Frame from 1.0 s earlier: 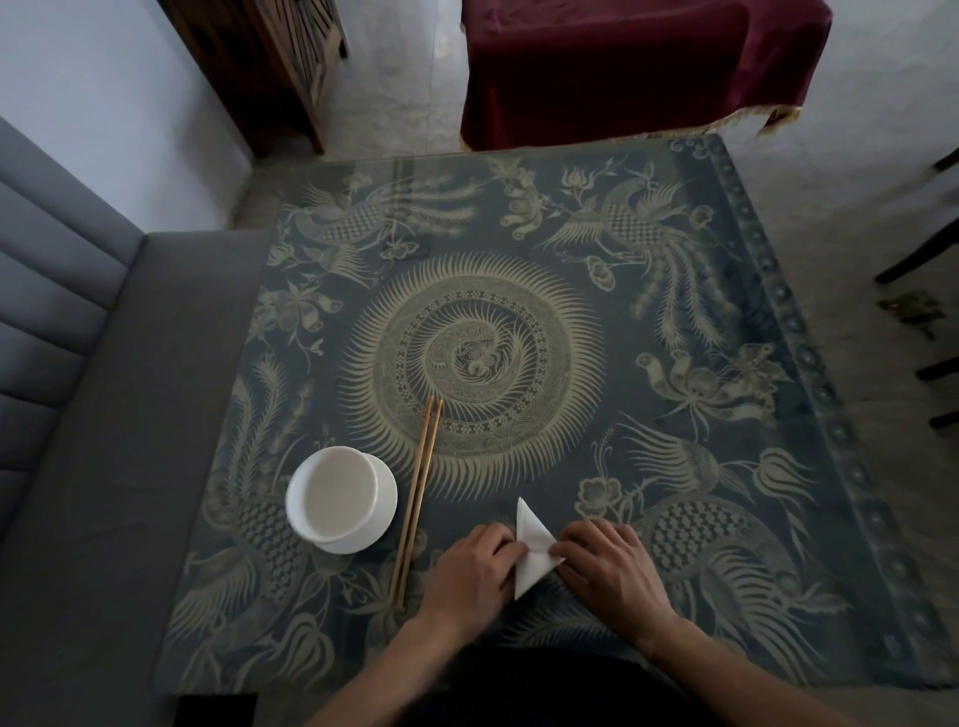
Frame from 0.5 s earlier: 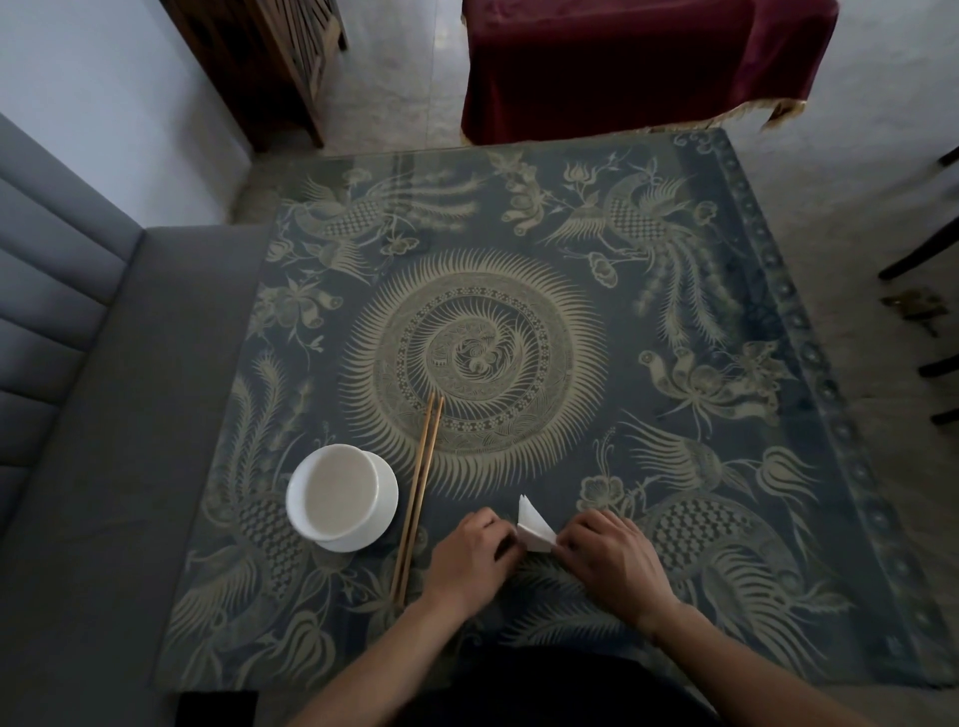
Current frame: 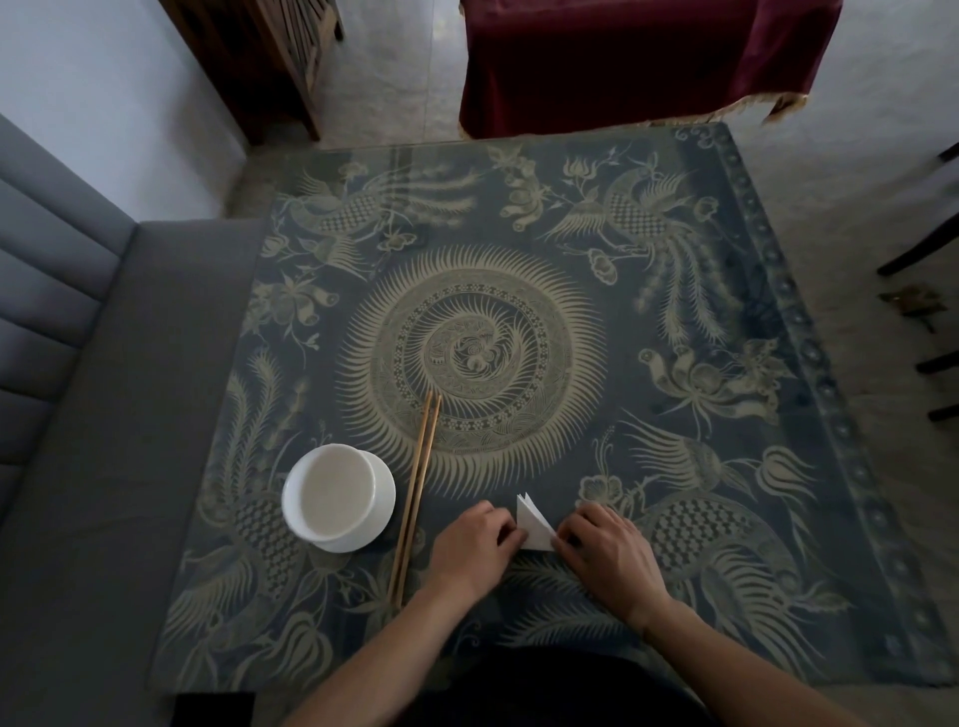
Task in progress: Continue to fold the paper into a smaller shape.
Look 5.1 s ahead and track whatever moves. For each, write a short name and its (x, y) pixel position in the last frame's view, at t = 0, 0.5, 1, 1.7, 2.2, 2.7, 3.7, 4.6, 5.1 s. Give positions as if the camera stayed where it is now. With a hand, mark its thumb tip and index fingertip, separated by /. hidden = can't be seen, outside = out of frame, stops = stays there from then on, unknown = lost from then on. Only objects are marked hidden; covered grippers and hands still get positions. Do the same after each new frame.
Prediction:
folded white paper napkin: (533, 528) (535, 527) (541, 534) (547, 517) (548, 523) (544, 525) (546, 528) (543, 508) (546, 527)
left hand: (526, 526)/(509, 537) (527, 521)/(505, 532) (512, 576)/(513, 541) (537, 568)/(545, 510) (531, 585)/(543, 521) (513, 598)/(524, 547) (542, 547)/(541, 490) (543, 585)/(549, 528) (532, 536)/(535, 486)
right hand: (557, 541)/(568, 541) (561, 552)/(563, 530) (579, 594)/(567, 532) (578, 606)/(565, 547) (578, 622)/(566, 553) stops

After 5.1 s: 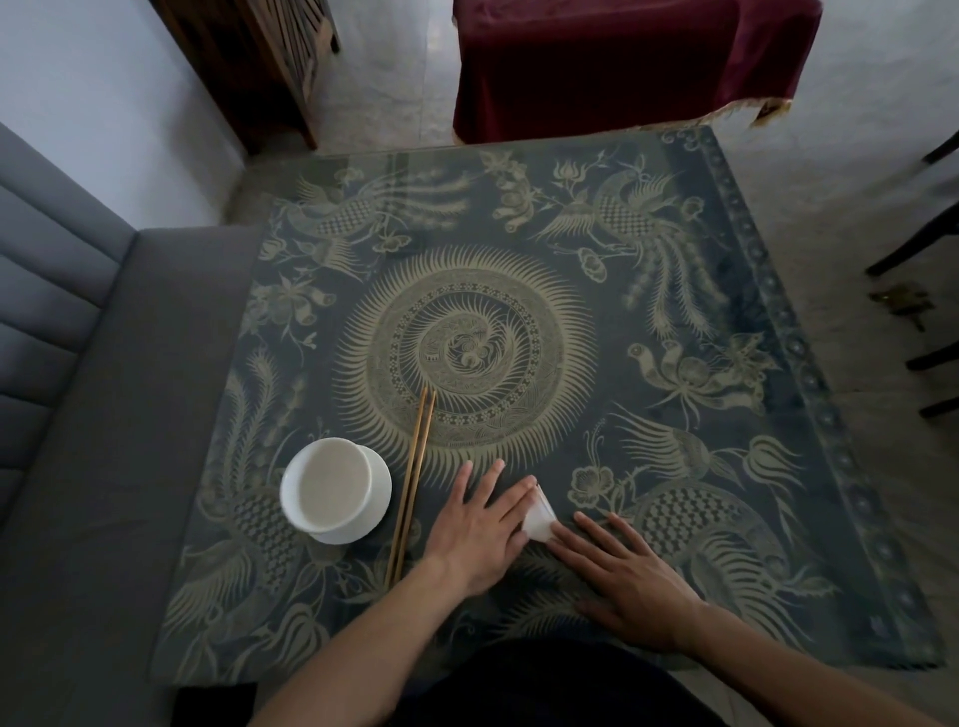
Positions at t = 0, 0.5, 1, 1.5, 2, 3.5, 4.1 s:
folded white paper napkin: (539, 517) (539, 514) (542, 516) (515, 495) (459, 488) (447, 484) (451, 483)
left hand: (525, 526)/(528, 478) (512, 530)/(512, 532) (519, 524)/(513, 527) (502, 504)/(499, 489) (446, 506)/(439, 505) (436, 497)/(434, 495) (440, 496)/(440, 486)
right hand: (574, 602)/(556, 539) (576, 592)/(550, 533) (555, 562)/(551, 521) (529, 492)/(530, 499) (478, 465)/(482, 485) (464, 477)/(460, 473) (465, 474)/(478, 476)

